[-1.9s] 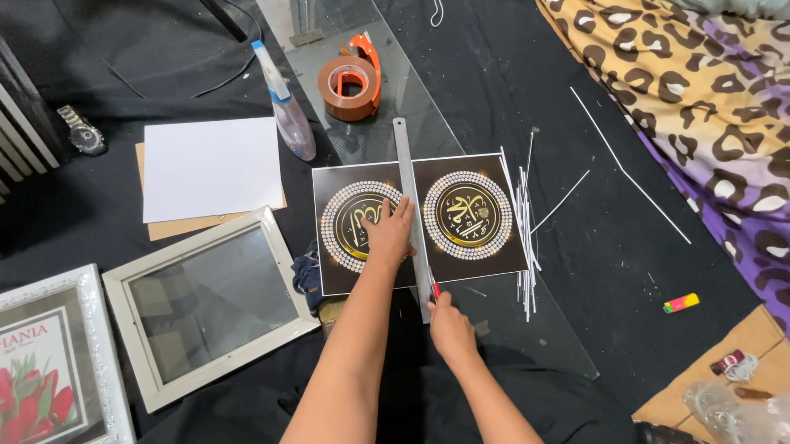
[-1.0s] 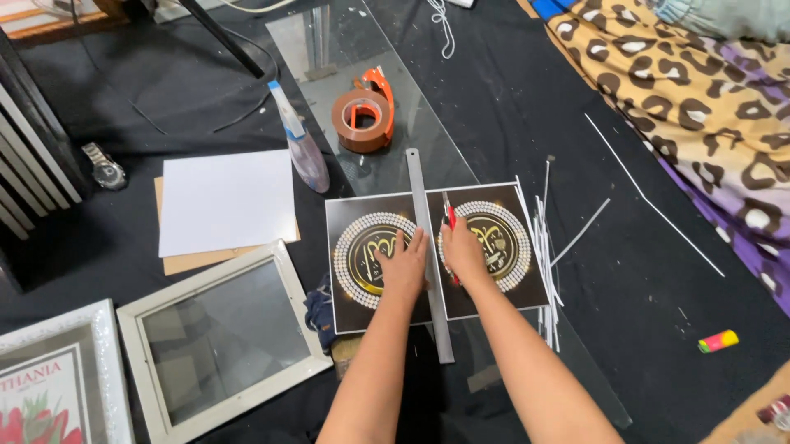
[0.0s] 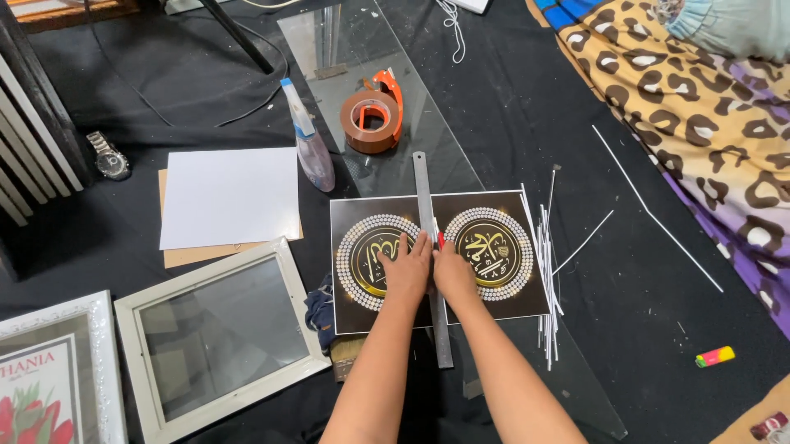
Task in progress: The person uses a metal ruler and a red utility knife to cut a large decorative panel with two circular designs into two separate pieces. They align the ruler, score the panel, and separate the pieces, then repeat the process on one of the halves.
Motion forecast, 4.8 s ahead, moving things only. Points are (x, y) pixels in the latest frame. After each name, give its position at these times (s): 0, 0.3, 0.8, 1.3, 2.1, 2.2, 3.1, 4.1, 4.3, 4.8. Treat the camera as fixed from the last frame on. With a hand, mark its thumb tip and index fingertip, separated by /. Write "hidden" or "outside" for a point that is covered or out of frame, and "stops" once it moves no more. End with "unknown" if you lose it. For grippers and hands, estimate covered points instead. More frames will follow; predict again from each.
red utility knife: (441, 243) (445, 273) (454, 330) (470, 337) (439, 217) (441, 223) (453, 317) (465, 265) (451, 219) (440, 224)
left hand: (422, 259)/(430, 241) (418, 273)/(430, 241) (432, 295)/(430, 238) (432, 294)/(431, 238) (420, 264)/(430, 240) (419, 262)/(431, 240) (430, 296)/(430, 243) (428, 294)/(431, 242) (421, 272)/(434, 242) (417, 270)/(431, 241)
right hand: (435, 251)/(443, 257) (439, 283)/(448, 287) (450, 342)/(460, 350) (463, 346)/(473, 352) (434, 226)/(442, 231) (435, 232)/(444, 238) (449, 331)/(457, 332) (459, 274)/(461, 273) (451, 227)/(452, 227) (440, 238)/(442, 239)

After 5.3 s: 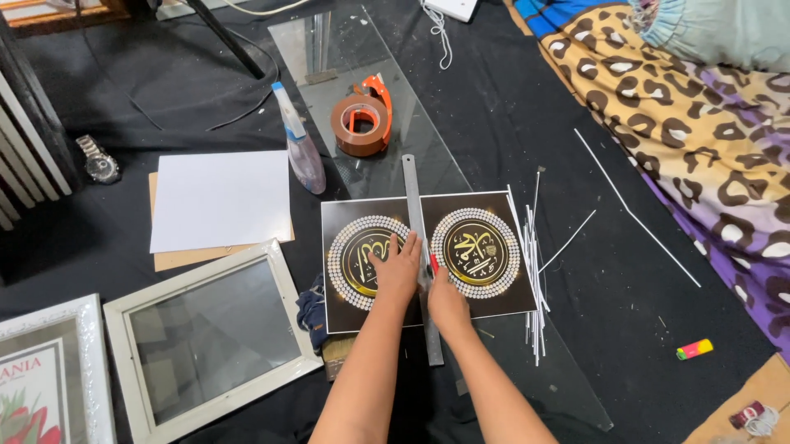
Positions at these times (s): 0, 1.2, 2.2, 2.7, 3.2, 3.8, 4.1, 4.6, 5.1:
red utility knife: (434, 266) (444, 217) (435, 269) (444, 328) (464, 359) (536, 294) (538, 291) (596, 285) (611, 287)
black print with gold 'Muhammad' calligraphy medallion: (475, 253) (475, 253) (475, 253) (475, 253) (475, 253) (474, 254) (473, 256) (499, 240) (512, 221)
thin white paper strip: hidden hidden hidden hidden (525, 241) (525, 241) (525, 241) (630, 228) (655, 223)
left hand: (406, 273)/(419, 242) (419, 292)/(421, 241) (411, 284)/(420, 241) (421, 291)/(419, 238) (423, 292)/(420, 239) (413, 269)/(420, 243) (413, 269)/(419, 245) (445, 260)/(441, 247) (496, 249)/(480, 240)
right hand: (436, 282)/(438, 281) (440, 229)/(444, 230) (436, 282)/(438, 282) (445, 346)/(450, 349) (467, 371)/(471, 380) (507, 304)/(545, 305) (519, 304)/(548, 302) (576, 278)/(582, 276) (594, 271)/(596, 273)

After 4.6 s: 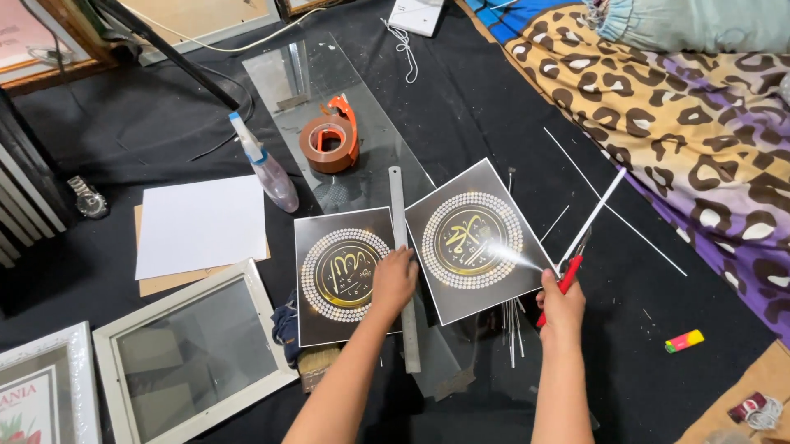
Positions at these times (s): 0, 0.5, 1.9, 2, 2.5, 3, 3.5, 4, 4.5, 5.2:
red utility knife: (567, 279) (579, 280) (470, 319) stops
black print with gold 'Muhammad' calligraphy medallion: (472, 241) (477, 220) (311, 388) (282, 337) (216, 338) (208, 350) (210, 349) (212, 345) stops
thin white paper strip: (592, 218) (613, 211) hidden hidden hidden hidden hidden hidden hidden hidden
left hand: (416, 264)/(414, 252) (454, 249)/(442, 242) outside/(127, 419) outside outside/(67, 437) (233, 435)/(213, 419) (234, 432)/(202, 412) stops
right hand: (546, 273)/(554, 270) (561, 265)/(564, 266) (368, 352)/(365, 336) (351, 330)/(354, 316) (269, 331)/(277, 320) (270, 338)/(277, 326) (266, 347)/(275, 331) (280, 342)/(284, 327) stops

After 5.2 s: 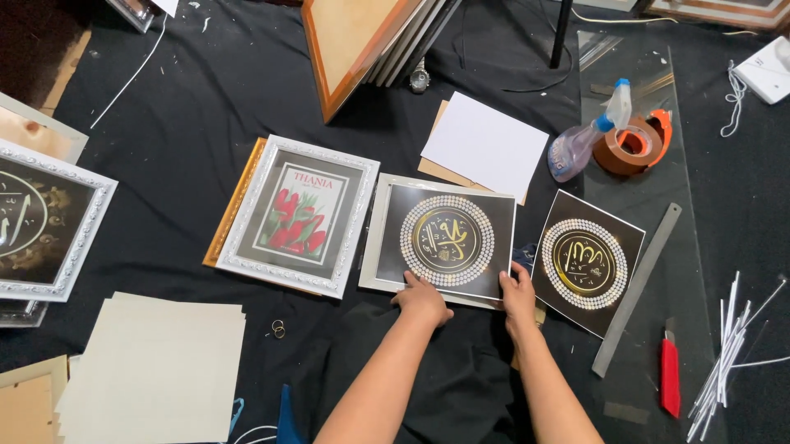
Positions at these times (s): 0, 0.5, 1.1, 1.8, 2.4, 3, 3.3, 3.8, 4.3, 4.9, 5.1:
metal ruler: (637, 289) (637, 289) (637, 289) (637, 289) (637, 289) (637, 289) (637, 289) (639, 293) (692, 320) (699, 287) (680, 281)
black print with gold 'Muhammad' calligraphy medallion: (447, 241) (446, 241) (481, 234) (498, 218) (517, 244) (528, 254) (537, 259) (538, 269) (577, 302) (597, 278) (588, 276)
black print with gold 'Allah' calligraphy medallion: (585, 263) (585, 263) (585, 263) (581, 263) (770, 321) (763, 409) stops
left hand: (450, 315)/(421, 280) (452, 314)/(421, 281) (450, 245)/(396, 234) (462, 265)/(444, 254) (483, 272)/(473, 262) (499, 276)/(480, 263) (506, 278)/(490, 265) (501, 281)/(495, 267) (557, 280)/(549, 263) (621, 226)/(628, 212) (626, 320)/(641, 289)
right hand: (503, 272)/(509, 262) (503, 272)/(509, 262) (532, 286)/(535, 279) (564, 303)/(555, 304) (741, 380)/(749, 385) (735, 443)/(706, 439) (593, 348)/(598, 322) (613, 365)/(619, 345) (687, 354)/(693, 345) (678, 347)/(693, 334) (664, 343)/(681, 331)

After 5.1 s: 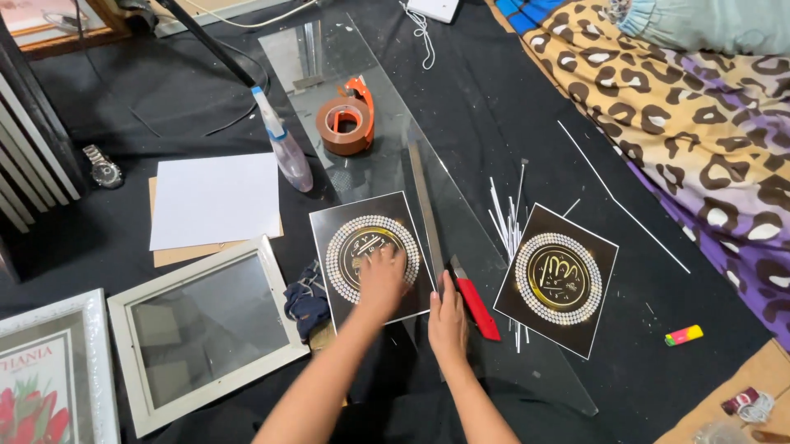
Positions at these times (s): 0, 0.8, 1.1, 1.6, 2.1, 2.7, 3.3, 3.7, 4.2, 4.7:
metal ruler: (427, 226) (414, 247) stops
left hand: (408, 287)/(402, 253) (405, 258)/(397, 241) (413, 260)/(408, 228) (415, 261)/(409, 231) (404, 263)/(403, 224) (411, 270)/(404, 225) stops
right hand: (435, 294)/(445, 271) (425, 327)/(437, 299) (423, 332)/(434, 304) (425, 331)/(434, 303) (424, 333)/(431, 303) (426, 333)/(431, 300) (425, 333)/(431, 301) (426, 333)/(431, 300) (426, 334)/(432, 304) (426, 334)/(433, 312)

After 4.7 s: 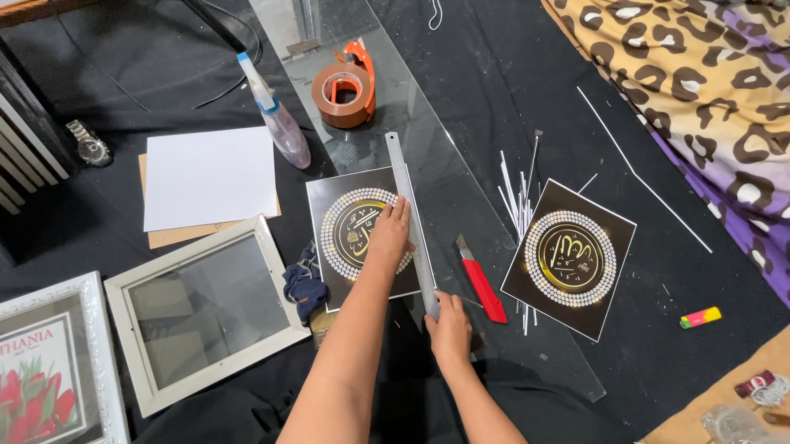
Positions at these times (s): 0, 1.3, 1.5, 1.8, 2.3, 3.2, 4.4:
red utility knife: (480, 284) (480, 284) (480, 284) (480, 284) (480, 284) (433, 195) (420, 222)
left hand: (414, 250)/(406, 202) (412, 250)/(406, 204) (411, 250)/(406, 203) (411, 251)/(406, 204) (412, 251)/(406, 204) (408, 237)/(407, 204) (401, 221)/(406, 205)
right hand: (429, 316)/(436, 295) (429, 318)/(436, 297) (429, 319)/(436, 298) (429, 318)/(437, 298) (429, 317)/(436, 298) (431, 208)/(432, 198) (421, 236)/(424, 225)

